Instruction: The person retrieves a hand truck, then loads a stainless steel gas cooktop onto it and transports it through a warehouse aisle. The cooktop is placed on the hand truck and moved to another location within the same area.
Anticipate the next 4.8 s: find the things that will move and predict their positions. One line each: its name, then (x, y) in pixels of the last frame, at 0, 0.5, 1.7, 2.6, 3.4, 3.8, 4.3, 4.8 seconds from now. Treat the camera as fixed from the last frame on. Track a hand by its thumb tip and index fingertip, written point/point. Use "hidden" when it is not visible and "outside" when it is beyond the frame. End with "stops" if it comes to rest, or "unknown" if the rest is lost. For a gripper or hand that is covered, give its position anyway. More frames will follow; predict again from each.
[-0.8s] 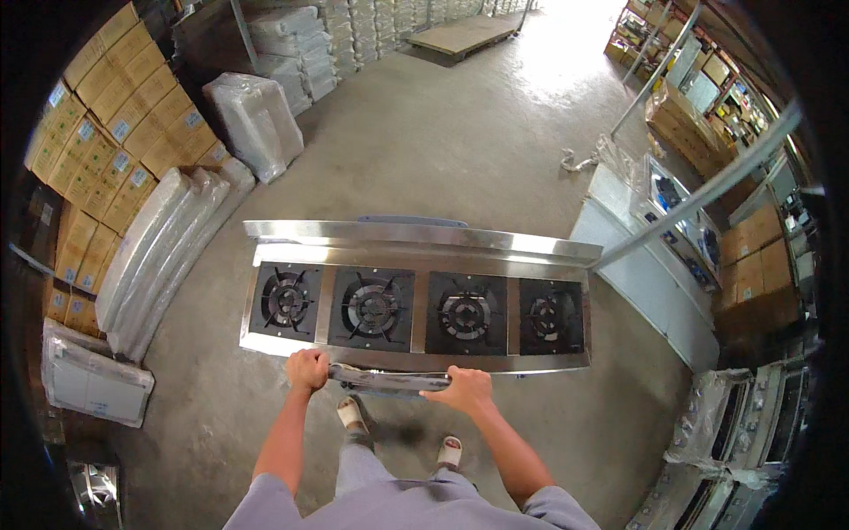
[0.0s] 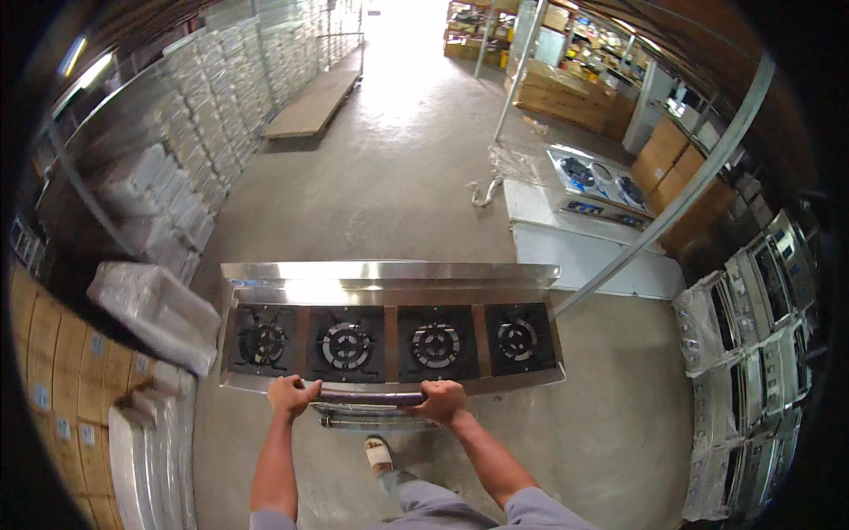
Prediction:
stainless steel four-burner gas cooktop: (391, 327) (403, 230) (421, 102) (425, 68) (425, 50) (426, 43) (430, 36) (429, 32)
hand truck with metal handle: (375, 408) (383, 294) (411, 125) (418, 82) (420, 60) (420, 51) (428, 43) (431, 38)
left hand: (322, 383)/(302, 390) (340, 273)/(326, 280) (388, 117)/(377, 118) (404, 77)/(395, 79) (409, 56)/(402, 57) (410, 48)/(404, 48) (420, 40)/(414, 40) (424, 35)/(418, 36)
right hand: (403, 407)/(428, 395) (413, 291)/(437, 284) (430, 118)/(438, 121) (434, 79)/(440, 81) (433, 60)/(438, 62) (433, 50)/(437, 51) (439, 42)/(443, 46) (440, 37)/(444, 40)

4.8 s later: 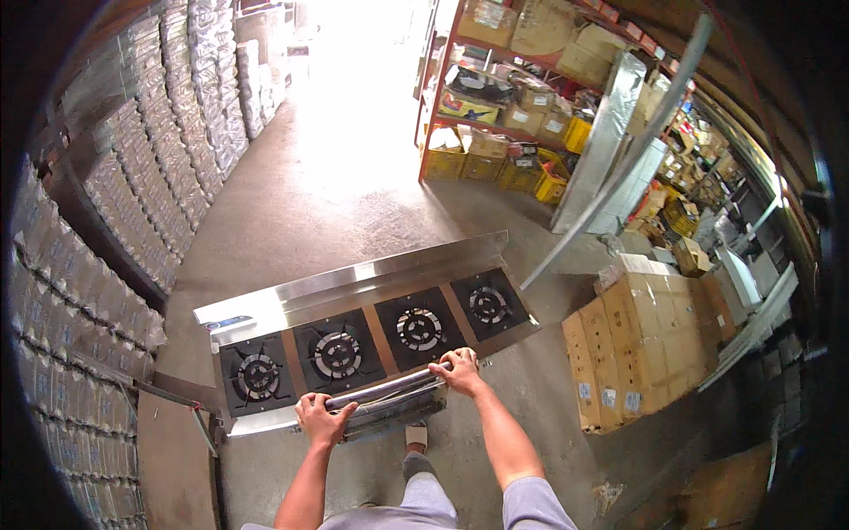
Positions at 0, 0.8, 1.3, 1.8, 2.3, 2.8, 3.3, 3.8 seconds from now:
stainless steel four-burner gas cooktop: (374, 329) (330, 196) (304, 156) (296, 132) (294, 110) (311, 92) (328, 75) (337, 65)
hand truck with metal handle: (389, 403) (343, 248) (299, 196) (278, 159) (275, 129) (293, 106) (315, 87) (327, 75)
left hand: (355, 406)/(329, 402) (313, 255)/(301, 254) (270, 204)/(262, 205) (249, 166)/(246, 165) (254, 132)/(251, 130) (273, 105)/(271, 105) (300, 85)/(298, 86) (315, 73)/(312, 73)
right hand: (428, 369)/(441, 363) (370, 218)/(382, 220) (323, 179)/(337, 181) (292, 146)/(306, 151) (291, 119)/(301, 124) (305, 99)/(313, 105) (331, 83)/(336, 87) (342, 72)/(347, 75)

